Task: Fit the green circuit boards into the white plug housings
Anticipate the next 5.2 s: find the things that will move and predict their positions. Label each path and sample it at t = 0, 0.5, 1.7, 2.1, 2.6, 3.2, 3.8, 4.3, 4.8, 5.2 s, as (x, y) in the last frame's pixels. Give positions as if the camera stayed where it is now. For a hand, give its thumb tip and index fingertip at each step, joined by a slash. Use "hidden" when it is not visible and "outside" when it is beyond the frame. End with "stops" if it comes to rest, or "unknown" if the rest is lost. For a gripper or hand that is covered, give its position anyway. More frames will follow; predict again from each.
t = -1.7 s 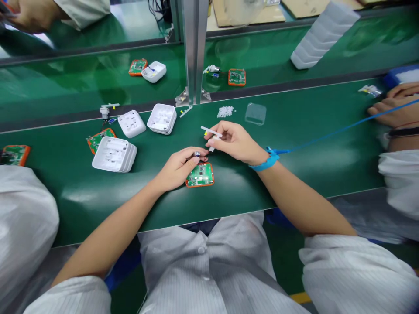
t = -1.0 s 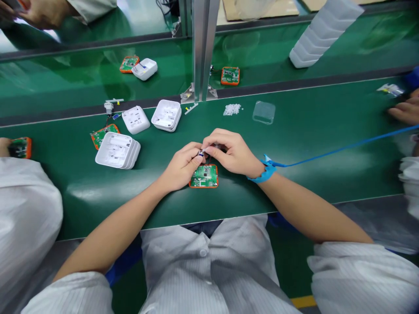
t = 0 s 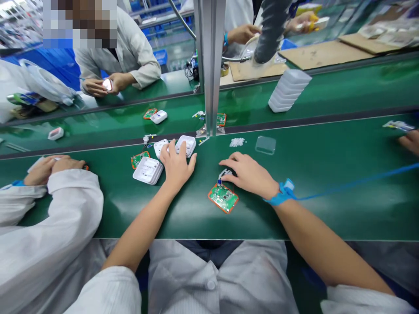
green circuit board in orange frame: (223, 198) (228, 193) (239, 195) hidden hidden hidden (243, 192) (243, 196) (248, 128) (231, 126)
white plug housing: (186, 145) (209, 169) (217, 186) (212, 187) (207, 189) (207, 192) (211, 188) (211, 188) (236, 110) (214, 113)
left hand: (193, 156)/(187, 145) (213, 183)/(200, 176) (222, 201)/(217, 184) (221, 203)/(217, 183) (221, 205)/(216, 187) (220, 206)/(215, 189) (219, 203)/(216, 185) (217, 197)/(222, 183) (213, 183)/(213, 170) (213, 187)/(213, 182)
right hand: (224, 177)/(225, 169) (222, 173)/(219, 169) (222, 180)/(224, 184) (221, 186)/(221, 186) (220, 184)/(220, 189) (217, 191)/(220, 192) (230, 188)/(225, 174) (223, 192)/(225, 180) (237, 117)/(245, 114) unknown

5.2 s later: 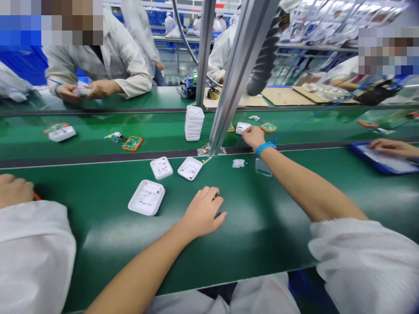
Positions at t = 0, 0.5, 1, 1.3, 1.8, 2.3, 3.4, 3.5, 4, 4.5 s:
green circuit board in orange frame: (240, 150) (215, 144) (175, 135) stops
white plug housing: (228, 136) (187, 136) stops
white plug housing: (190, 168) (190, 168) (190, 168) (190, 168) (193, 173) (209, 189) (195, 176) (190, 172) stops
stack of white plug housings: (194, 123) (186, 123) (177, 120) (194, 133) (219, 154) (222, 163) (197, 156) (190, 154) stops
left hand: (225, 214)/(222, 207) (227, 217)/(224, 204) (227, 214)/(229, 203) (202, 189)/(199, 186) (197, 189)/(201, 184) (214, 203)/(205, 189) (202, 191)/(185, 166) (202, 189)/(180, 166) (206, 192)/(202, 200) (206, 191)/(204, 182)

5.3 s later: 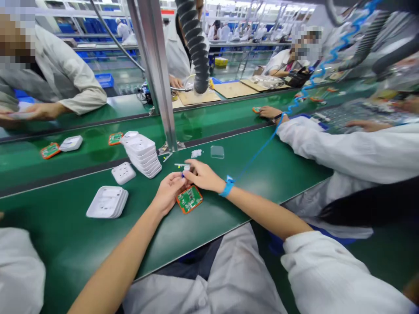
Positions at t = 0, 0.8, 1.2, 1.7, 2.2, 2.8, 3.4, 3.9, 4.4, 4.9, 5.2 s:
green circuit board in orange frame: (190, 199) (188, 200) (188, 201) (192, 203) (202, 209) (207, 195) (205, 193) (210, 174) stops
white plug housing: (139, 144) (139, 144) (139, 144) (139, 144) (140, 145) (175, 182) (188, 187) (191, 187) (187, 186) stops
left hand: (186, 180)/(183, 176) (189, 184)/(190, 186) (190, 186)/(190, 188) (189, 190)/(188, 192) (145, 149)/(135, 131) (175, 172)/(164, 179) (183, 178)/(183, 176) (195, 192)/(189, 177) (199, 201)/(185, 181) (194, 197)/(183, 182) (194, 197)/(183, 182)
right hand: (181, 175)/(181, 165) (187, 177)/(188, 180) (187, 180)/(188, 184) (188, 184)/(186, 191) (195, 185)/(193, 179) (194, 175)/(186, 171) (187, 180)/(187, 184) (192, 189)/(192, 183) (190, 187)/(189, 189) stops

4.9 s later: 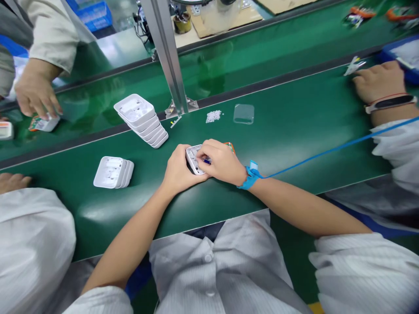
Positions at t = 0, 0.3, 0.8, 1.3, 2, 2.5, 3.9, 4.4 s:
green circuit board in orange frame: (230, 147) (230, 147) (230, 147) (230, 147) (214, 102) (208, 84) (115, 104) (115, 104)
white plug housing: (196, 160) (196, 159) (196, 156) (194, 155) (204, 160) (213, 69) (130, 100) (130, 100)
left hand: (206, 172)/(193, 153) (206, 171)/(193, 153) (206, 171)/(190, 147) (203, 170)/(189, 145) (207, 175)/(202, 148) (204, 166)/(197, 140) (192, 155)/(198, 153) (198, 156)/(199, 154)
right hand: (201, 159)/(201, 162) (200, 160)/(203, 164) (199, 160)/(198, 158) (199, 155)/(200, 158) (201, 168)/(206, 157) (207, 67)/(212, 69) unknown

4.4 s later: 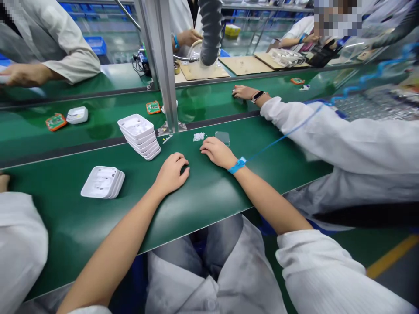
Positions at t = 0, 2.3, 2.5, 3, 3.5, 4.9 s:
left hand: (188, 168)/(189, 167) (203, 157)/(211, 174) (185, 163)/(188, 167) (191, 165)/(187, 159) (186, 164)/(187, 163) (176, 163)/(175, 166)
right hand: (203, 150)/(201, 152) (192, 160)/(187, 162) (184, 162)/(184, 162) (185, 162)/(189, 164) (184, 163)/(189, 167) (189, 160)/(192, 161)

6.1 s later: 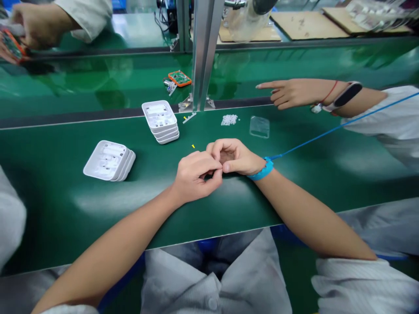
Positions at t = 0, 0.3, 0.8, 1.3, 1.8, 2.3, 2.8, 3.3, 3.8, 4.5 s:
green circuit board in orange frame: (179, 78) (179, 78) (179, 78) (156, 53) hidden (212, 167) (211, 164) (216, 163) (214, 158) (214, 157)
left hand: (220, 166)/(221, 173) (216, 167)/(218, 176) (155, 68)/(144, 57) (157, 70)/(134, 51) (235, 115)/(209, 12) (207, 180)/(206, 153) (215, 179)/(203, 159) (215, 181)/(212, 160) (213, 183)/(217, 166) (213, 181)/(215, 165)
right hand: (223, 172)/(219, 161) (219, 166)/(215, 157) (200, 165)/(204, 168) (214, 140)/(214, 144) (238, 118)/(236, 121) (233, 142)/(233, 148) (216, 155)/(216, 162) (215, 154)/(216, 159) (214, 153)/(215, 158) (216, 157)/(214, 164)

